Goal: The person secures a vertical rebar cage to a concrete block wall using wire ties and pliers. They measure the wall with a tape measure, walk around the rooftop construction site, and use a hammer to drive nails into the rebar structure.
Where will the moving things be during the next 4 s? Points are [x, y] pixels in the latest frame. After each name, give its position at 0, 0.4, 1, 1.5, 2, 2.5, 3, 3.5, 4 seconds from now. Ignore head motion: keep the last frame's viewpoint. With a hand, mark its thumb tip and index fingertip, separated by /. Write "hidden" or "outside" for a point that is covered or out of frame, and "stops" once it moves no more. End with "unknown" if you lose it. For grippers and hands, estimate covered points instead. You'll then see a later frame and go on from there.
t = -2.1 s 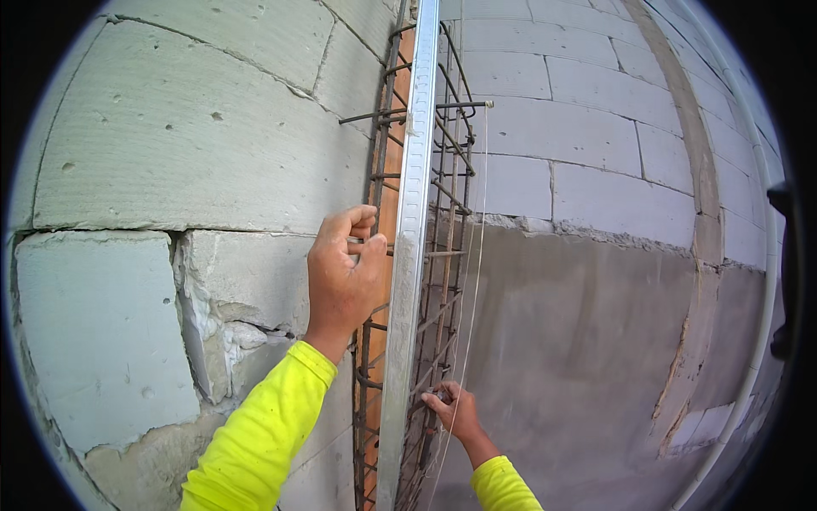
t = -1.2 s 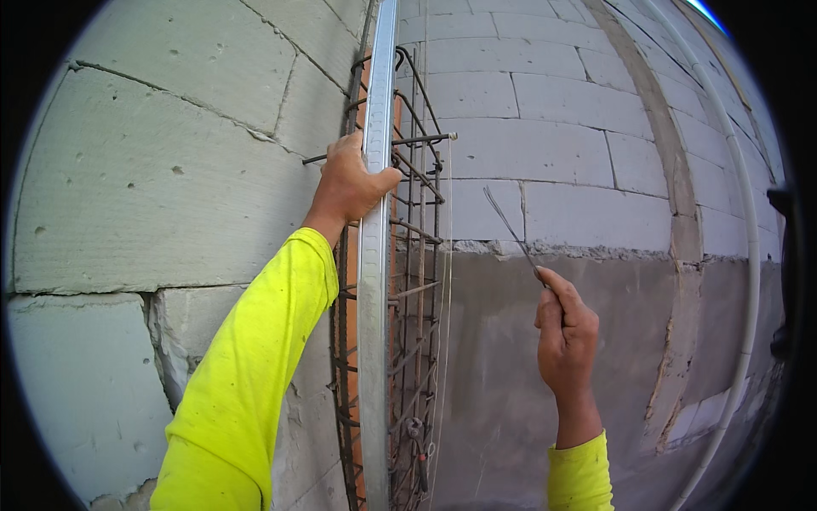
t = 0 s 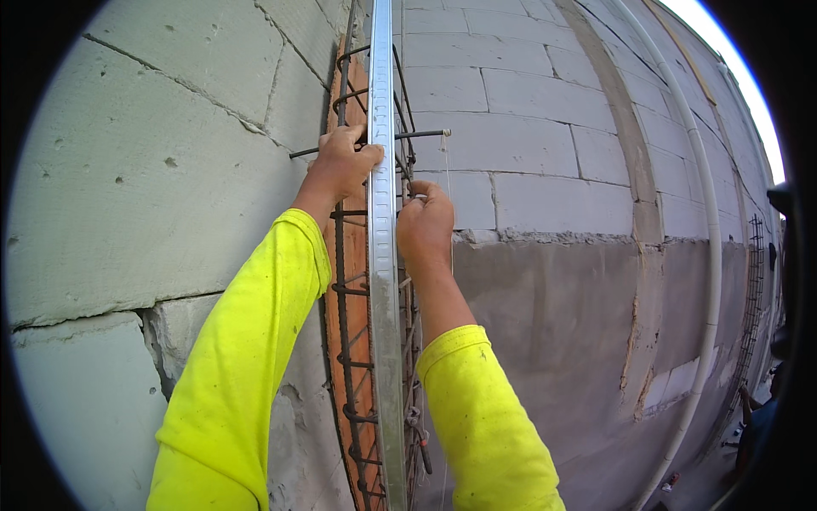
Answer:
thin tie wire: [408, 194] [398, 172] [385, 140] [388, 143] [390, 150] [385, 127] [388, 123] [393, 130] hidden
left hand: [378, 148]/[372, 136] [376, 150]/[369, 132] [370, 147]/[366, 125] [371, 141]/[354, 119] [376, 144]/[364, 122] [387, 145]/[369, 114] [393, 134]/[386, 119] [381, 125]/[381, 122] [382, 107]/[368, 111]
right hand: [416, 202]/[411, 188] [411, 194]/[410, 179] [401, 150]/[395, 143] [398, 146]/[389, 152] [404, 142]/[394, 151] [406, 134]/[398, 149] [396, 122]/[401, 148] [403, 130]/[403, 128] [412, 135]/[412, 139]

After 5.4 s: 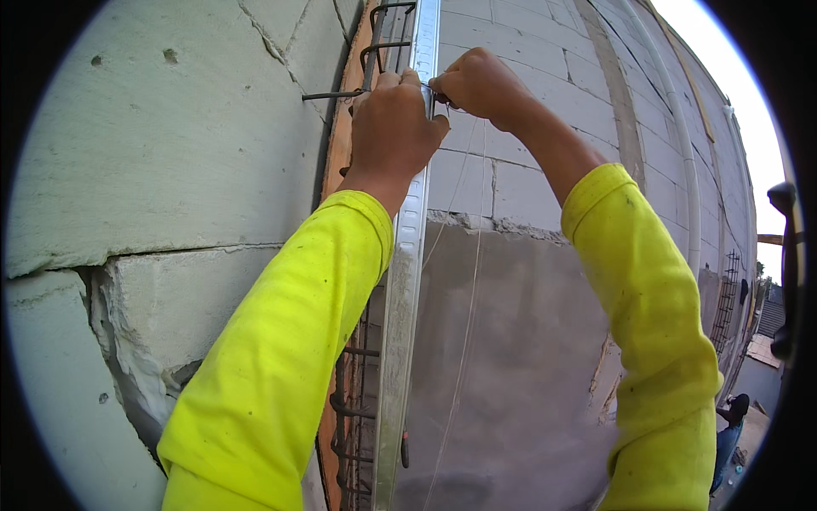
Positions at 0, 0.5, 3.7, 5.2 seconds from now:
black pincer pliers with orange bands: [405, 445] [405, 445] [427, 399] [500, 58]
left hand: [438, 118]/[415, 85] [436, 111]/[400, 58] [437, 117]/[409, 81] [434, 114]/[407, 104]
right hand: [432, 85]/[445, 89] [451, 93]/[443, 78] [427, 402]/[418, 400] [539, 54]/[504, 49]

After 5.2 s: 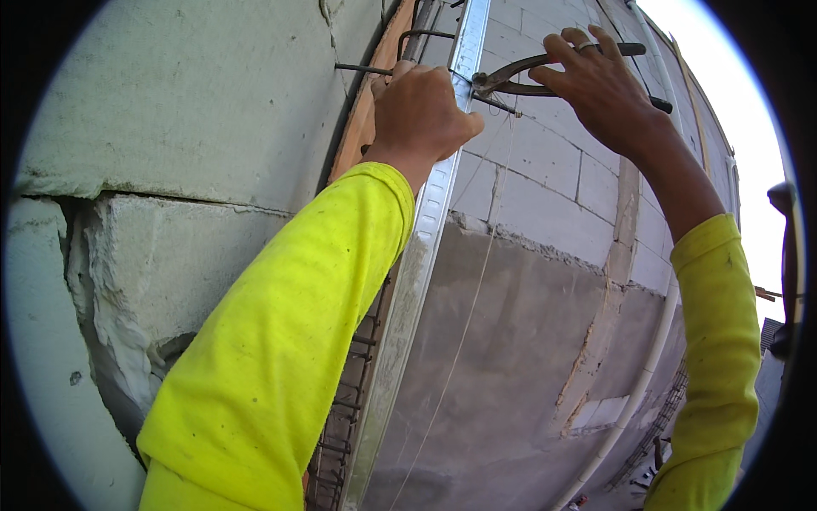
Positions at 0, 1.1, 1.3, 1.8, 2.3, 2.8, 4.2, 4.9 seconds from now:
black pincer pliers with orange bands: [543, 74] [560, 103] [573, 113] [543, 73] [552, 80] [549, 83] [574, 106] [560, 101]
left hand: [463, 113]/[438, 97] [504, 127]/[490, 54] [538, 115]/[530, 66] [477, 124]/[450, 64] [447, 138]/[424, 114] [448, 139]/[423, 112] [556, 114]/[564, 80] [586, 122]/[600, 83]
right hand: [577, 79]/[545, 67] [568, 132]/[570, 110] [570, 131]/[568, 106] [597, 86]/[566, 48] [611, 94]/[563, 38] [617, 103]/[593, 59] [617, 144]/[613, 117] [610, 103]/[617, 116]

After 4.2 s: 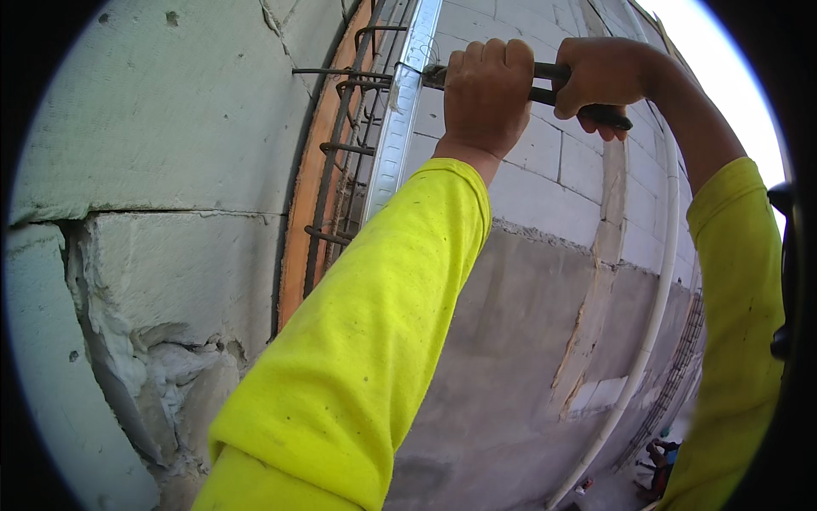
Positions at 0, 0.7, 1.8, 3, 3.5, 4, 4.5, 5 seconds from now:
black pincer pliers with orange bands: [530, 84] [512, 80] [510, 71] [588, 419] outside outside outside outside
left hand: [514, 94]/[517, 59] [543, 99]/[548, 58] [414, 109]/[391, 62] [415, 137]/[377, 95] unknown
right hand: [575, 118]/[574, 92] [562, 76]/[577, 91] [594, 69]/[563, 42] [554, 450]/[557, 434] outside outside outside outside

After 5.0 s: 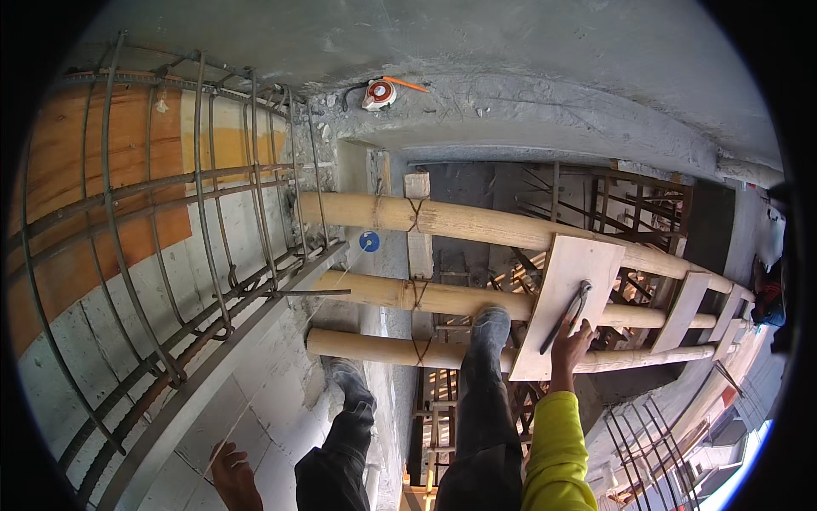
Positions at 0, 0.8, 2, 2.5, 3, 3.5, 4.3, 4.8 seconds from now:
white and orange tape measure: [378, 95] [378, 95] outside hidden hidden hidden hidden hidden
orange pencil: [406, 84] [403, 86] outside hidden hidden hidden hidden hidden
left hand: [243, 471]/[223, 442] [255, 445]/[249, 439] outside/[315, 507] unknown
right hand: [563, 319]/[582, 316] [420, 95]/[423, 84] outside unknown

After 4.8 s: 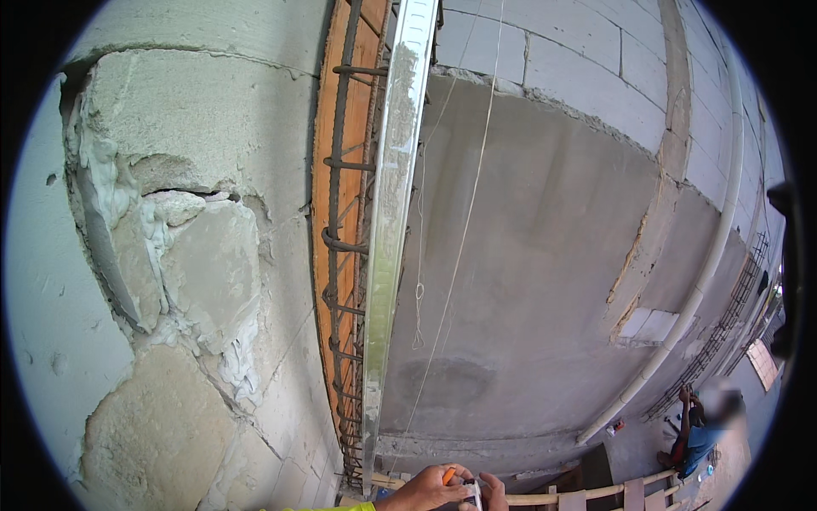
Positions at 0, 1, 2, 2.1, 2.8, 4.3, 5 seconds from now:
white and orange tape measure: [474, 494] [694, 113] [656, 59] [656, 59] [652, 51] outside outside
orange pencil: [448, 477] [279, 369] [258, 364] [258, 364] [258, 361] outside outside
left hand: [471, 490]/[470, 479] [304, 354]/[309, 347] [284, 347]/[288, 341] [283, 346]/[288, 339] [282, 343]/[288, 334] [414, 495]/[421, 503] outside
right hand: [461, 504]/[479, 478] [697, 122]/[686, 89] [659, 64]/[644, 42] [659, 63]/[643, 40] [656, 56]/[640, 34] outside/[442, 496] outside

